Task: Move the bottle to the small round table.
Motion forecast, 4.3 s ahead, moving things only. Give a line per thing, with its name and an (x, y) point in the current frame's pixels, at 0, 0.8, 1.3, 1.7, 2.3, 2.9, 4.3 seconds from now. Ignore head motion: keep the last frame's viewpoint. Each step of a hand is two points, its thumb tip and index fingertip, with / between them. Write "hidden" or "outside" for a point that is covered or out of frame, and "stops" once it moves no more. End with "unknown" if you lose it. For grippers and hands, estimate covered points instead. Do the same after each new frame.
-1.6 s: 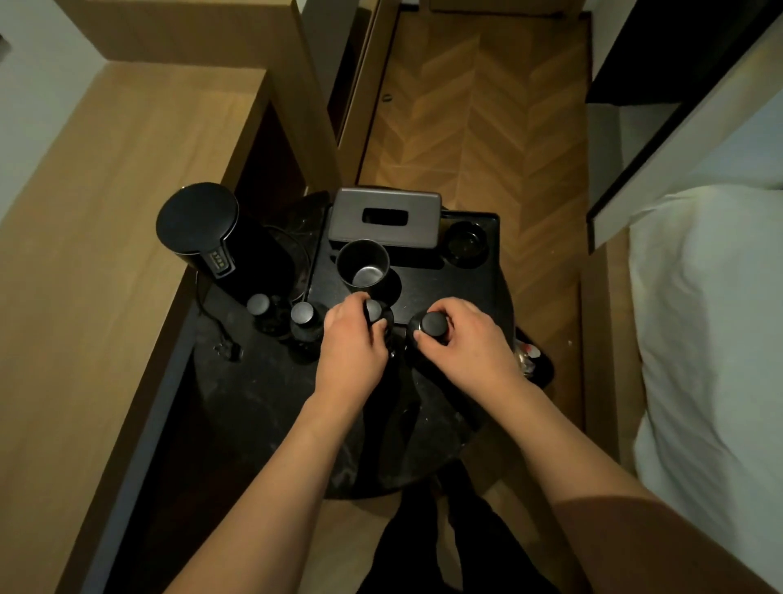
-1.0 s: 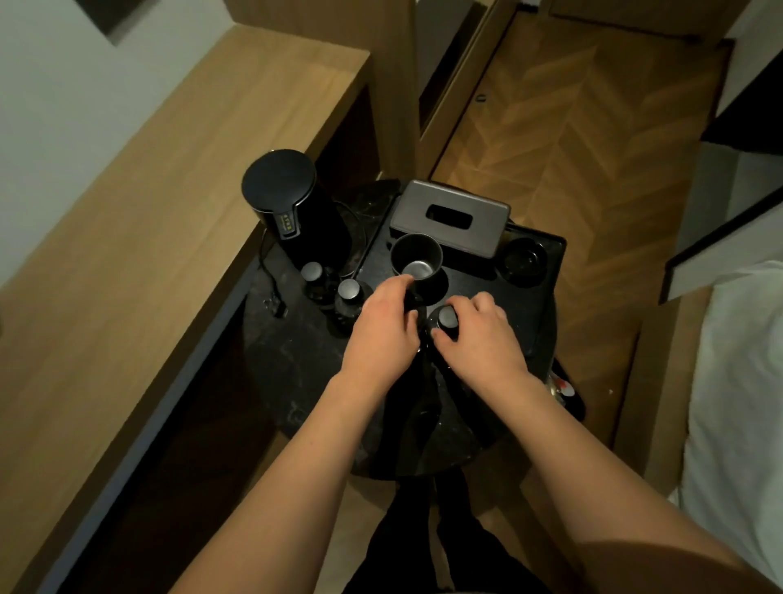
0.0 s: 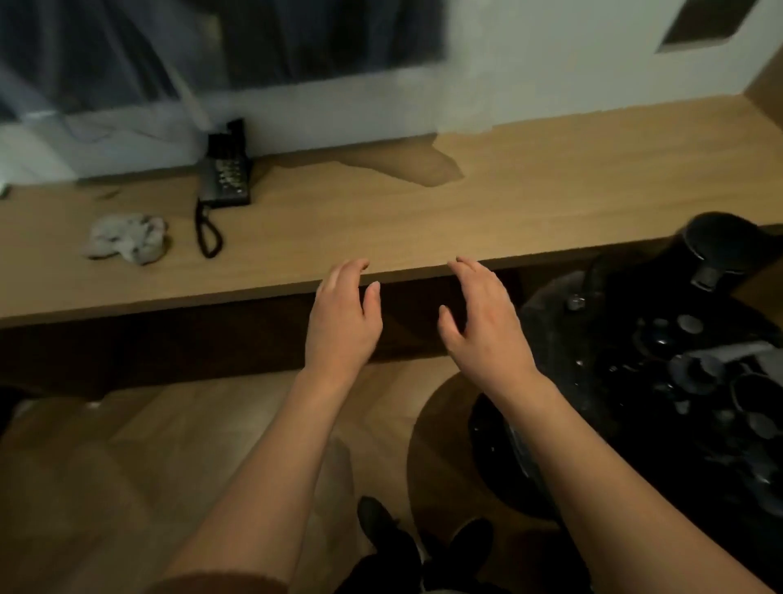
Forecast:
left hand: (374, 281)/(364, 255) outside outside outside outside outside outside
right hand: (440, 306)/(451, 258) outside outside outside outside outside outside

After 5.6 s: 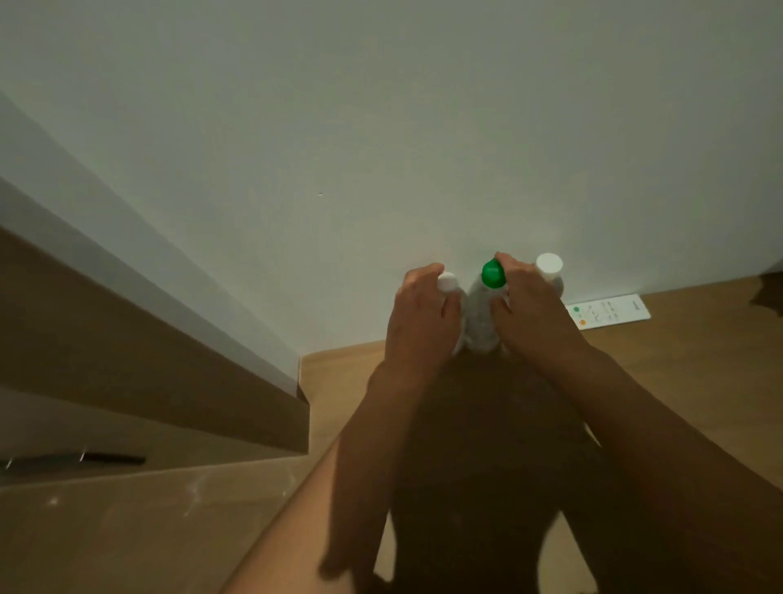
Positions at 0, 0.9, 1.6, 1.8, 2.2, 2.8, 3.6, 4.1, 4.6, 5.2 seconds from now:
clear bottle with white cap and red label: (450, 309) (511, 375) outside outside outside hidden hidden hidden hidden outside
clear bottle with green cap: (485, 309) (579, 424) outside outside hidden hidden hidden hidden hidden outside
left hand: (448, 293)/(439, 271) (550, 362)/(539, 344) outside unknown
right hand: (498, 294)/(497, 256) (603, 404)/(638, 400) outside unknown

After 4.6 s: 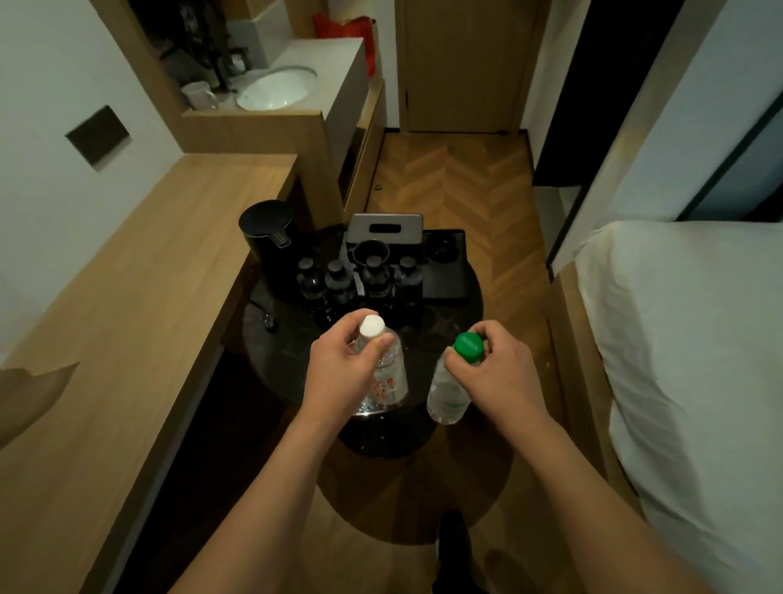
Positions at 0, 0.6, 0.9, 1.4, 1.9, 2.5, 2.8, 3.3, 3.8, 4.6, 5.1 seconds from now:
clear bottle with white cap and red label: (383, 363) (305, 322) (303, 310) (311, 312) (306, 313) (306, 313) hidden hidden hidden hidden hidden
clear bottle with green cap: (453, 382) (370, 345) (352, 329) (353, 331) (360, 308) (360, 308) hidden hidden hidden hidden hidden
left hand: (388, 334)/(385, 316) (298, 285)/(292, 273) (294, 275)/(289, 263) (298, 280)/(289, 266) (194, 295)/(181, 286) outside outside unknown
right hand: (443, 350)/(461, 340) (341, 295)/(352, 285) (320, 284)/(328, 274) (311, 287)/(322, 270) (237, 287)/(229, 253) outside outside unknown

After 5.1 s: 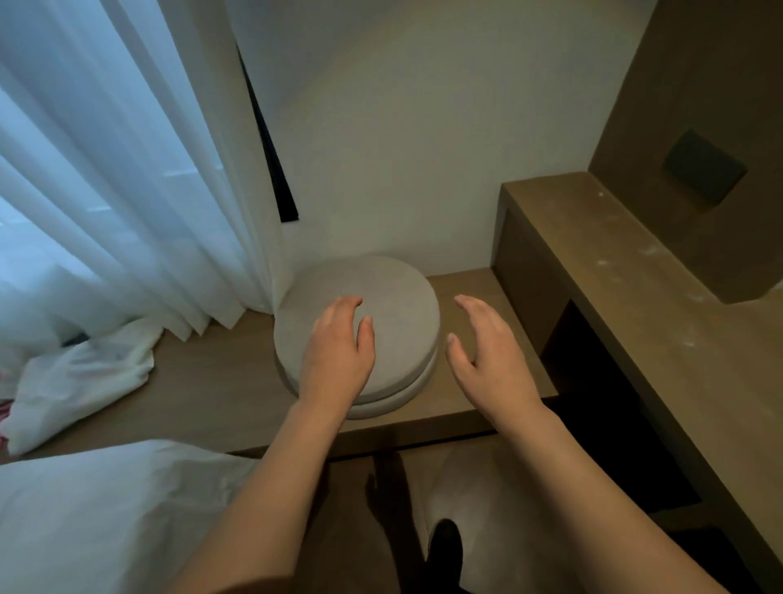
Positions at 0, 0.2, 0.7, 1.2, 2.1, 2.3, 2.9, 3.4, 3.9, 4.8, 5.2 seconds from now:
left hand: (366, 318)/(360, 300) (390, 259)/(385, 244) (510, 207)/(510, 201) (708, 263)/(722, 252) outside outside outside outside outside unknown
right hand: (449, 333)/(454, 294) (458, 280)/(462, 245) (562, 232)/(581, 210) (757, 322)/outside outside outside outside outside outside unknown

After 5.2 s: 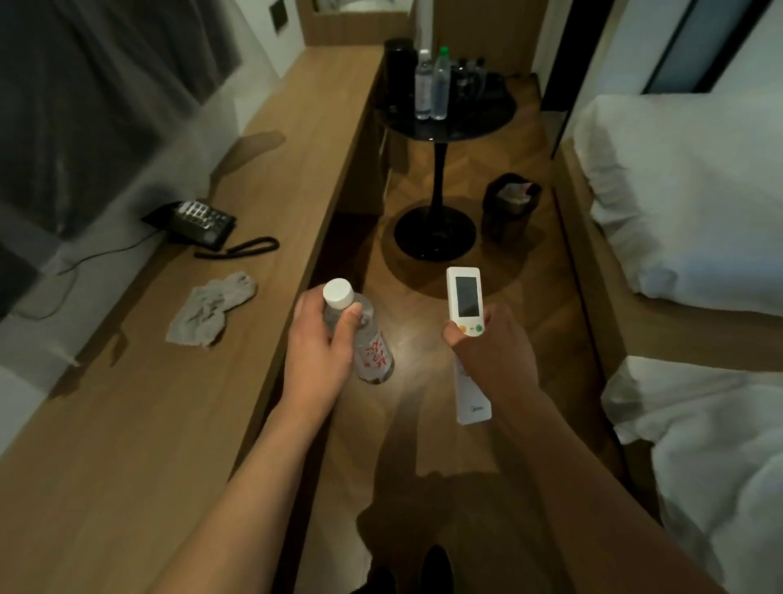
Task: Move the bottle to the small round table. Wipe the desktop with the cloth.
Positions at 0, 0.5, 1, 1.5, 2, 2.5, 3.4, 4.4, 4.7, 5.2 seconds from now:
clear bottle with white cap and red label: (361, 332) (445, 218) (489, 131) (523, 72) (499, 50) (474, 53) (461, 76) (459, 77) (459, 77) hidden
white remote control: (469, 345) (522, 242) (548, 154) (566, 93) (536, 64) (510, 72) (489, 108) (486, 102) (486, 102) hidden
left hand: (356, 302)/(344, 286) (451, 185)/(442, 171) (497, 100)/(490, 92) (528, 43)/(522, 38) (505, 29)/(502, 22) (480, 34)/(476, 29) (465, 63)/(461, 58) (447, 39)/(438, 33) (401, 44)/(389, 42) (336, 91)/(321, 93)
right hand: (447, 323)/(477, 311) (507, 220)/(530, 216) (536, 135)/(554, 135) (557, 78)/(571, 79) (528, 52)/(540, 55) (503, 75)/(507, 71) (486, 114)/(475, 111) (456, 98)/(445, 95) (414, 87)/(399, 79) (359, 109)/(338, 102)

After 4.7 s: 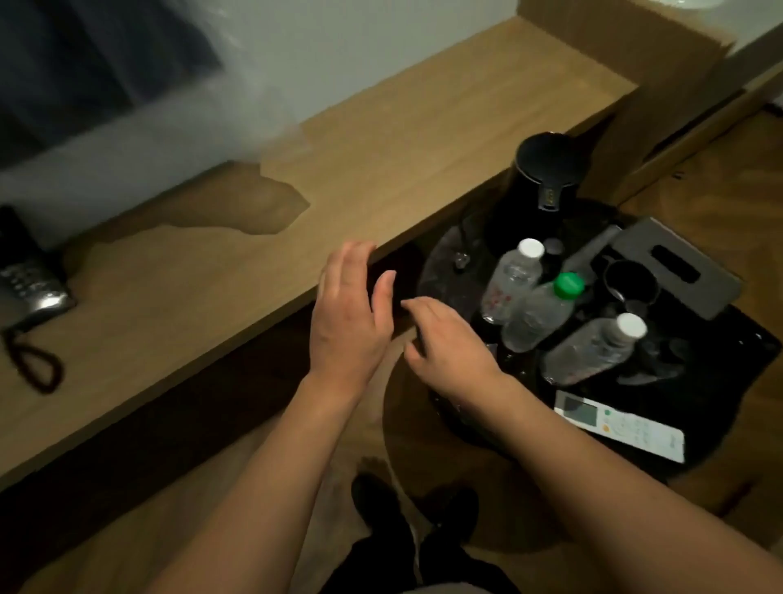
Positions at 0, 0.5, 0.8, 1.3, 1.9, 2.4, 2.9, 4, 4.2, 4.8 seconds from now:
left hand: (387, 272)/(371, 244) (83, 328)/(58, 311) outside outside outside outside outside outside outside unknown
right hand: (401, 340)/(402, 294) (187, 346)/(173, 301) (74, 392)/(41, 355) outside outside outside outside outside outside outside

